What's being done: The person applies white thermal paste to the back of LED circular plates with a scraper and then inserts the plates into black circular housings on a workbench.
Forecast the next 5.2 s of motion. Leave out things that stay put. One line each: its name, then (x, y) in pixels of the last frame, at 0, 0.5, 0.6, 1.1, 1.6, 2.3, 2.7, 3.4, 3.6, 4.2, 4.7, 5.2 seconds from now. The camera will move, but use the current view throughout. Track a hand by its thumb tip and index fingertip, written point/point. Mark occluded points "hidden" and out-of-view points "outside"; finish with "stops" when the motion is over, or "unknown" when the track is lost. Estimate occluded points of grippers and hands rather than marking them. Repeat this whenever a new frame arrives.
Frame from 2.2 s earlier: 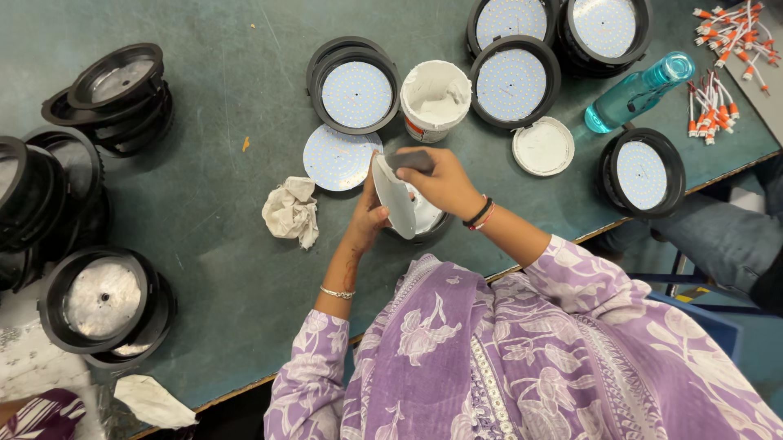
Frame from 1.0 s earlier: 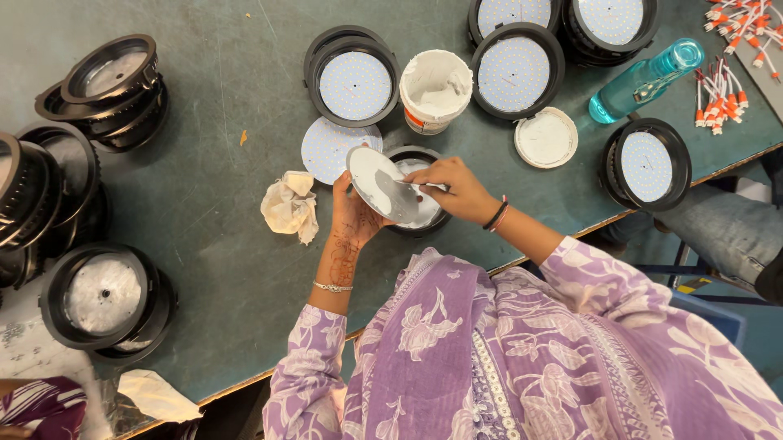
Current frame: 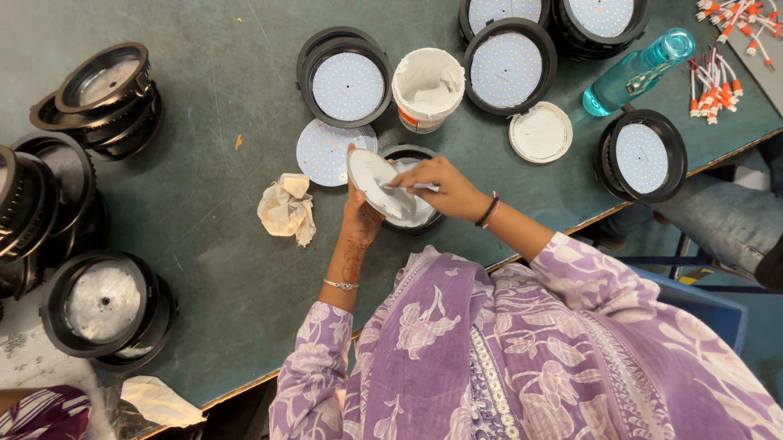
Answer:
paste scraper: (414, 186) (486, 168) (494, 166) (504, 155) (448, 82) (429, 87) (429, 90) (433, 74) (440, 71) (420, 58) (421, 64) (449, 61)
round LED plate: (380, 183) (416, 189) (413, 190) (411, 191) (340, 106) (345, 74) stops
black round housing: (410, 188) (410, 188) (410, 188) (405, 193) (337, 102) (344, 69) stops
black round housing: (98, 303) (98, 303) (98, 303) (98, 303) (98, 303) (98, 303) (83, 305) (76, 307) (165, 267) (411, 200) (381, 176) (377, 165)
left hand: (361, 193)/(351, 146) (430, 221)/(427, 159) (430, 230)/(432, 170) (380, 210)/(364, 185) (315, 132)/(293, 114) (258, 203)/(240, 188) (139, 279)/(80, 303) (82, 341)/(48, 356) (153, 306)/(120, 308) (383, 207)/(374, 186) (354, 193)/(340, 171) (347, 182)/(334, 160)
right hand: (410, 193)/(401, 191) (484, 176)/(481, 165) (492, 173)/(490, 161) (502, 161)/(507, 148) (451, 87)/(445, 73) (443, 97)/(430, 96) (436, 96)/(431, 95) (441, 78)/(429, 71) (446, 75)/(435, 69) (427, 62)/(421, 62) (415, 68)/(411, 62) (452, 55)/(450, 44)

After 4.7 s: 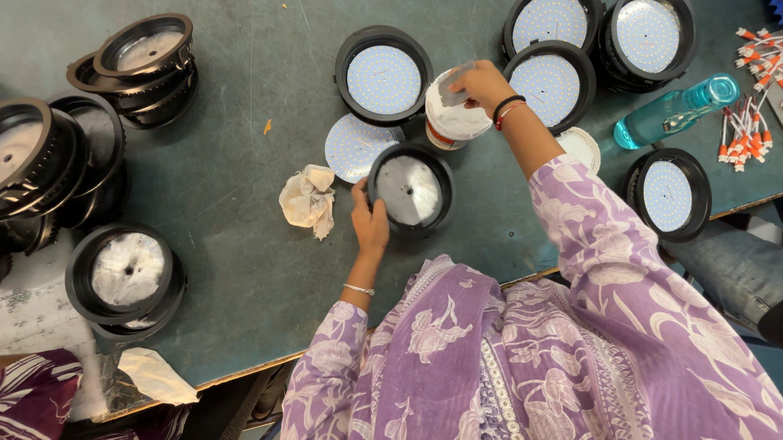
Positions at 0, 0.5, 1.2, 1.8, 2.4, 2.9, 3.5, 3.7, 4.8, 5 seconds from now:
paste scraper: (459, 81) (488, 81) (429, 192) (436, 170) (455, 198) (453, 197) (424, 191) (430, 214) (470, 184) (466, 183)
black round housing: (410, 188) (407, 177) (427, 194) (434, 194) (434, 192) (436, 192) (432, 191) (432, 191) (434, 203) (434, 203)
left hand: (377, 200)/(366, 177) (372, 188)/(361, 165) (397, 193)/(388, 171) (406, 184)/(403, 166) (402, 178)/(400, 162) (408, 183)/(405, 165) (405, 184)/(398, 165) (400, 184)/(396, 165) (391, 162)/(362, 145) (402, 139)/(349, 114)
right hand: (453, 84)/(448, 78) (492, 76)/(490, 65) (429, 208)/(421, 196) (435, 176)/(435, 164) (472, 213)/(458, 212) (463, 211)/(453, 205) (438, 200)/(420, 192) (448, 231)/(430, 225) (465, 193)/(461, 180) (463, 192)/(460, 179)

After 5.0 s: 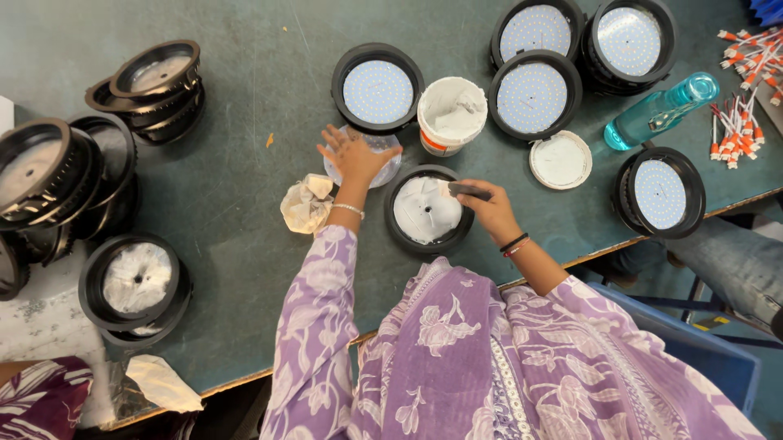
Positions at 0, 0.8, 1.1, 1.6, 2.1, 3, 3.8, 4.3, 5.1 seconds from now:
paste scraper: (464, 189) (461, 183) (429, 188) (416, 210) (434, 183) (445, 239) (434, 218) (442, 210) (465, 216)
round LED plate: (362, 155) (356, 160) (388, 203) (388, 208) (412, 219) (396, 206) (397, 203) (391, 196) (407, 185)
left hand: (398, 149)/(345, 127) (393, 166)/(345, 116) (358, 194)/(371, 161) (357, 201)/(367, 163) (402, 231)/(393, 175) (348, 181)/(383, 164) (368, 185)/(369, 160) (393, 204)/(363, 155) (427, 206)/(389, 149)
right hand: (461, 199)/(458, 186) (462, 190)/(460, 177) (427, 192)/(420, 177) (417, 215)/(412, 203) (425, 193)/(421, 177) (452, 239)/(439, 238) (431, 222)/(417, 211) (436, 215)/(425, 205) (462, 217)/(452, 207)

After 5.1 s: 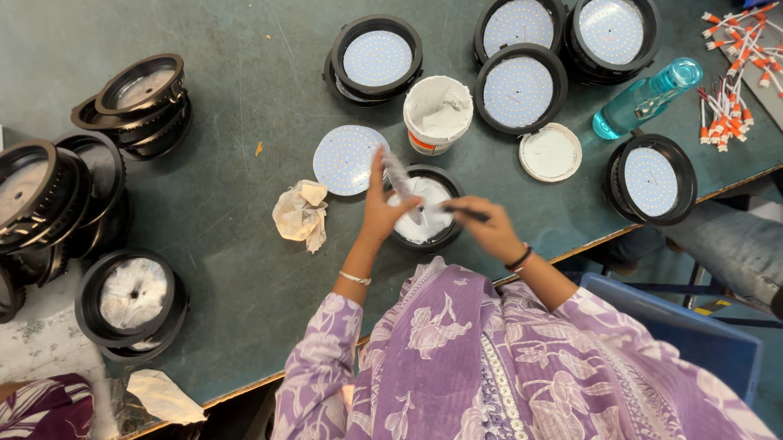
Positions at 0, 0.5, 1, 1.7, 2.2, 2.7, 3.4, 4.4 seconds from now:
paste scraper: (460, 211) (519, 174) (448, 104) (434, 124) (462, 118) (461, 101) (430, 118) (447, 122)
black round housing: (423, 208) (423, 208) (403, 214) (290, 112) (290, 102) stops
round LED plate: (400, 183) (426, 209) (402, 215) (291, 115) (291, 105) stops
black round housing: (21, 187) (21, 187) (21, 187) (21, 187) (21, 187) outside (426, 209) (431, 200)
left hand: (421, 203)/(381, 148) (438, 218)/(428, 190) (376, 233)/(360, 216) (279, 139)/(266, 142) (170, 146)/(116, 133) (25, 224)/outside (423, 253)/(415, 240) (433, 241)/(403, 199)
right hand: (457, 214)/(446, 204) (517, 182)/(520, 167) (453, 109)/(439, 106) (439, 124)/(444, 125) (467, 120)/(462, 124) (469, 98)/(457, 94) (439, 117)/(425, 119) (450, 126)/(444, 128)

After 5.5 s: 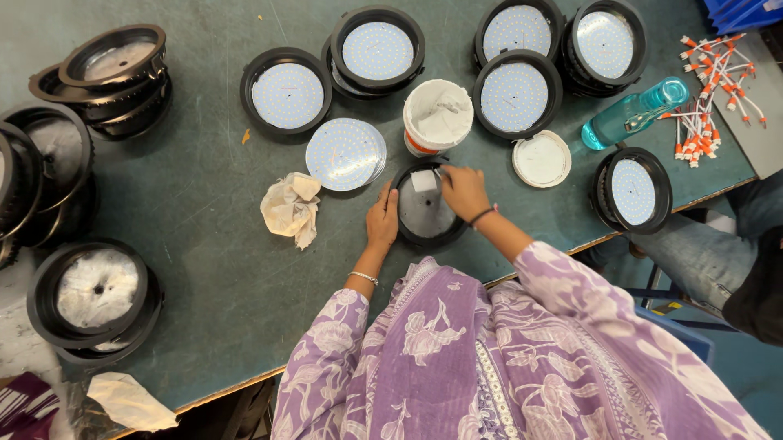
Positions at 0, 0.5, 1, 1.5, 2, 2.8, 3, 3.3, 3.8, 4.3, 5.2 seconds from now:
paste scraper: (434, 177) (421, 214) (421, 182) (450, 204) (418, 192) (430, 202) (438, 203) (398, 107) (404, 130) (401, 123) (390, 205)
black round housing: (429, 202) (427, 198) (427, 206) (426, 202) (426, 205) (417, 204) (409, 210) (392, 217) stops
round LED plate: (344, 154) (344, 154) (344, 154) (344, 154) (344, 154) (344, 154) (344, 154) (307, 152) (314, 162) (367, 200) (370, 209)
left hand: (393, 190)/(392, 178) (389, 186)/(389, 176) (401, 195)/(398, 175) (399, 202)/(390, 181) (399, 197)/(392, 182) (387, 193)/(382, 180) (379, 194)/(370, 184) (344, 168)/(303, 138) (364, 173)/(307, 146) (344, 198)/(379, 176) (350, 213)/(366, 181)
right hand: (445, 179)/(441, 169) (435, 232)/(422, 231) (445, 188)/(429, 195) (464, 215)/(451, 208) (426, 191)/(415, 186) (446, 210)/(428, 208) (446, 207)/(431, 203) (408, 111)/(394, 110) (410, 131)/(404, 131) (408, 126)/(403, 122) (398, 212)/(388, 197)

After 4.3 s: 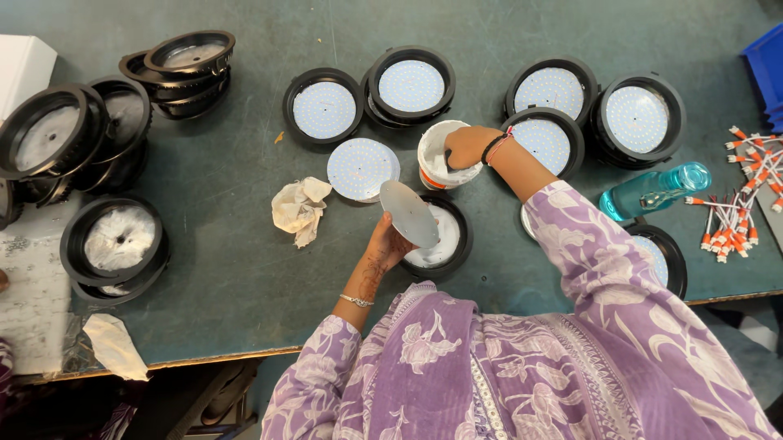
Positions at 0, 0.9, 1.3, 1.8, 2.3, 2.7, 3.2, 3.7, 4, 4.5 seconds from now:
paste scraper: (448, 159) (424, 227) (439, 200) (428, 230) (449, 227) (429, 225) (433, 230) (418, 231) (452, 249) (523, 226)
round LED plate: (409, 214) (408, 224) (415, 236) (409, 222) (400, 219) (396, 215) (389, 211) (390, 214) (402, 209) (429, 229)
left hand: (384, 212)/(418, 201) (386, 226)/(405, 204) (411, 269)/(404, 193) (395, 228)/(396, 188) (357, 206)/(402, 199) (368, 207)/(391, 190) (396, 232)/(366, 176) (377, 225)/(372, 179) (414, 230)/(384, 175) (426, 239)/(422, 211)
right hand: (454, 162)/(450, 158) (431, 235)/(424, 220) (441, 203)/(437, 195) (422, 235)/(410, 221) (448, 232)/(439, 227) (429, 228)/(417, 219) (425, 232)/(414, 221) (419, 238)/(407, 231) (448, 250)/(437, 242) (518, 232)/(522, 219)

